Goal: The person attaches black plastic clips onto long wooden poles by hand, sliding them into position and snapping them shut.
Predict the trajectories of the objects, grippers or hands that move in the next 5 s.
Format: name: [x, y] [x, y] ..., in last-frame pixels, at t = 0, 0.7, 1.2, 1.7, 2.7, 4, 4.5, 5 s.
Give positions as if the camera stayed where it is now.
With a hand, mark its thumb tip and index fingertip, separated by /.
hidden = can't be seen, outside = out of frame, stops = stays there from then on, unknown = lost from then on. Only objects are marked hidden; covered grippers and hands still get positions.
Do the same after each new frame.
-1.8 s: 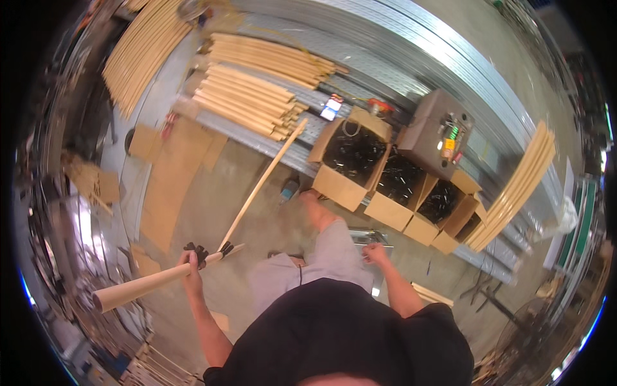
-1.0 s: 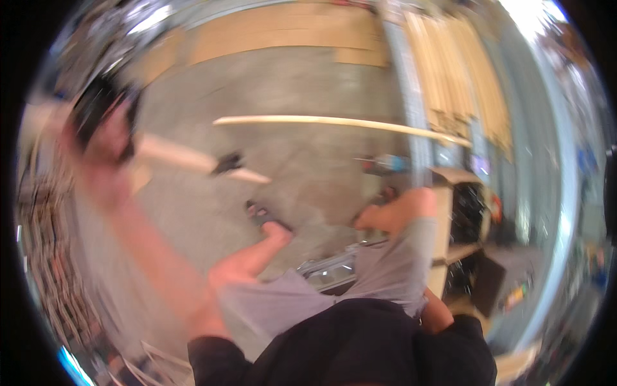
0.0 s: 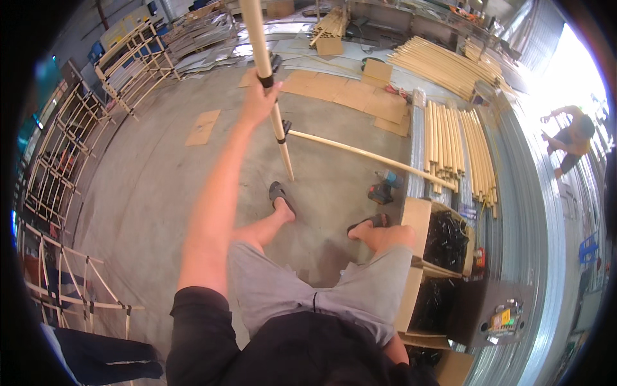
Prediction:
long beige pole fitted with black clips: [276, 118] [245, 123] [250, 124] [283, 135] [261, 115] [254, 106] [253, 108] [221, 139]
black pole clip: hidden hidden hidden hidden [408, 204] [338, 170] [339, 174] [340, 182]
left hand: [283, 82]/[269, 73] [228, 86]/[218, 88] [230, 82]/[227, 87] [276, 101]/[267, 97] [261, 73]/[251, 63] [252, 63]/[241, 57] [245, 89]/[221, 74] [244, 142]/[239, 139]
right hand: [381, 294]/[383, 294] outside outside [409, 366]/[422, 368] [404, 217]/[410, 192] [329, 178]/[334, 168] [329, 183]/[338, 168] [329, 193]/[341, 172]

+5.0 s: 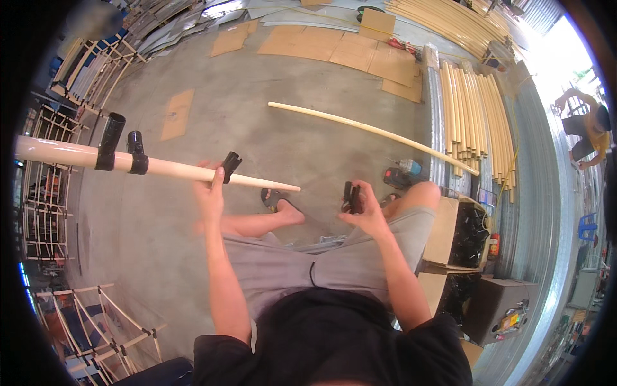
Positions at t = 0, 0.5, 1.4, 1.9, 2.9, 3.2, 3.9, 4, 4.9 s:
long beige pole fitted with black clips: [185, 171] [173, 184] [190, 159] [284, 127] [237, 135] [242, 145] [233, 144] [235, 145] [248, 126]
black pole clip: [352, 198] [361, 200] [368, 200] [344, 116] [203, 101] [211, 111] [257, 71] [257, 72] [257, 65]
left hand: [217, 168]/[209, 162] [207, 179]/[198, 175] [211, 137]/[220, 134] [264, 120]/[280, 114] [234, 123]/[217, 89] [243, 104]/[235, 81] [246, 94]/[249, 81] [246, 93]/[250, 82] [252, 79]/[254, 77]
right hand: [340, 215]/[352, 183] [363, 205]/[369, 183] [375, 203]/[372, 172] [334, 144]/[326, 65] [198, 111]/[191, 91] [210, 113]/[198, 89] [245, 75]/[254, 59] [245, 75]/[255, 58] [239, 80]/[264, 53]

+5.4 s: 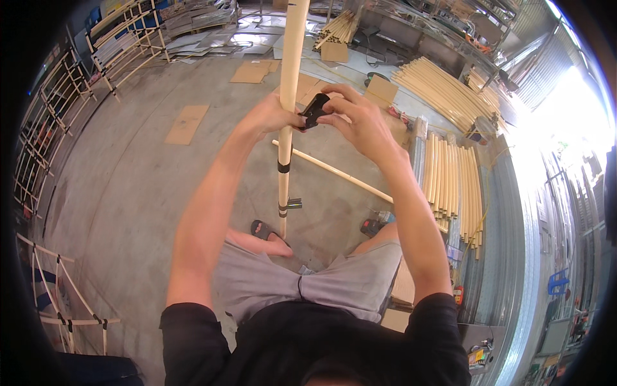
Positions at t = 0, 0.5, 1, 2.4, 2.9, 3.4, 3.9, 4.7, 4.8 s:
long beige pole fitted with black clips: [285, 145] [287, 149] [288, 148] [300, 145] [304, 144] [309, 146] [302, 149] [312, 157] [314, 160]
black pole clip: [313, 110] [314, 119] [318, 119] [335, 110] [336, 103] [343, 104] [339, 110] [333, 148] [335, 154]
left hand: [305, 122]/[305, 120] [308, 125]/[305, 124] [310, 124]/[305, 125] [325, 114]/[324, 114] [324, 107]/[325, 108] [332, 113]/[333, 106] [328, 120]/[324, 122] [328, 143]/[340, 137] [333, 146]/[345, 140]
right hand: [324, 119]/[329, 110] [322, 127]/[329, 119] [326, 129]/[333, 122] [335, 108]/[357, 103] [332, 99]/[352, 109] [343, 101]/[361, 105] [341, 104]/[351, 112] [352, 143]/[341, 131] [354, 152]/[347, 143]

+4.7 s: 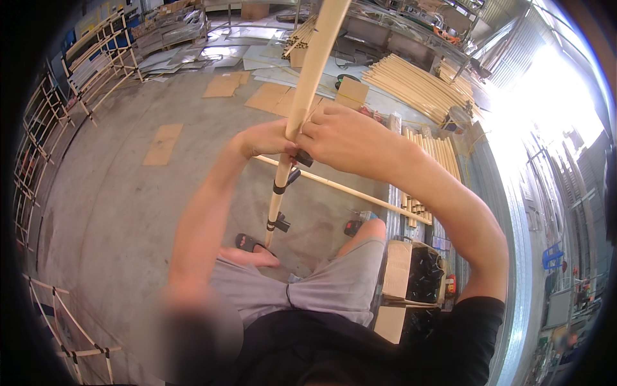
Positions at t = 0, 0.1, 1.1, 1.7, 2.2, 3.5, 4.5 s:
long beige pole fitted with black clips: [284, 168] [287, 170] [281, 177] [285, 154] [303, 153] [301, 161] hidden
black pole clip: [304, 156] [306, 163] [303, 170] [435, 48] hidden hidden hidden
left hand: [299, 152]/[310, 145] [304, 155]/[316, 147] [297, 163]/[296, 162] [317, 74]/[330, 81] [383, 7]/[386, 3] [387, 13]/[382, 1] unknown
right hand: [320, 150]/[309, 140] [323, 159]/[316, 151] [331, 167]/[317, 149] [441, 68]/[449, 28] unknown

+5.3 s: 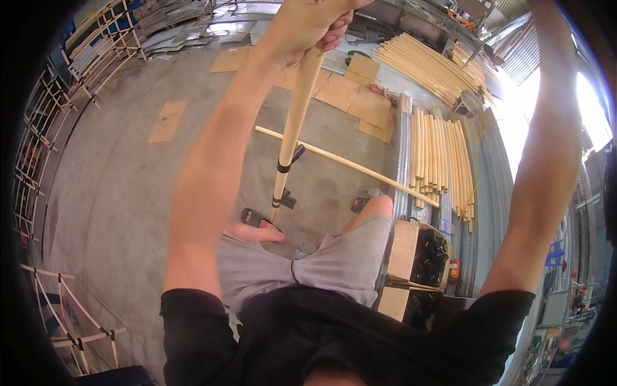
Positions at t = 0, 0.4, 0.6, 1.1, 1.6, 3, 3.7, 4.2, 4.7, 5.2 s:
long beige pole fitted with black clips: [291, 133] [290, 129] [298, 132] [302, 144] [297, 147] [272, 213] [271, 217] [273, 218] [298, 216] [304, 216]
black pole clip: hidden hidden hidden hidden outside [414, 169] [345, 217] [334, 230] [342, 235] [346, 238]
left hand: outside/[352, 8] outside [333, 76]/[334, 68] [321, 131]/[320, 117] [309, 151]/[317, 135] [326, 203]/[329, 193] [324, 219]/[324, 210] [322, 229]/[333, 222] [331, 232]/[346, 224] [331, 234]/[344, 224]

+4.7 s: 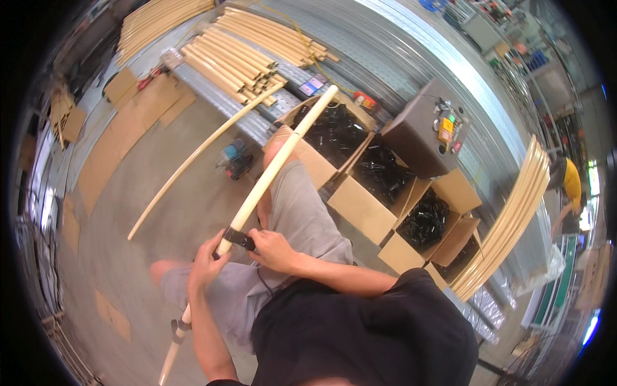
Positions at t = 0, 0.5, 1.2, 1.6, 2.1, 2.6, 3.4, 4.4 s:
black pole clip: hidden hidden [344, 139] [333, 119] [209, 230] stops
left hand: [228, 256]/[228, 232] [231, 257]/[228, 232] [236, 256]/[233, 224] [219, 230]/[226, 220] [216, 240]/[203, 215] [213, 234]/[205, 221] [214, 233]/[212, 224] [214, 234]/[211, 224]
right hand: [250, 251]/[251, 238] [346, 147]/[347, 145] [342, 145]/[346, 135] [334, 127]/[330, 114] [212, 223]/[197, 231] [253, 230]/[254, 213] [244, 241]/[254, 235] [245, 246]/[248, 233]

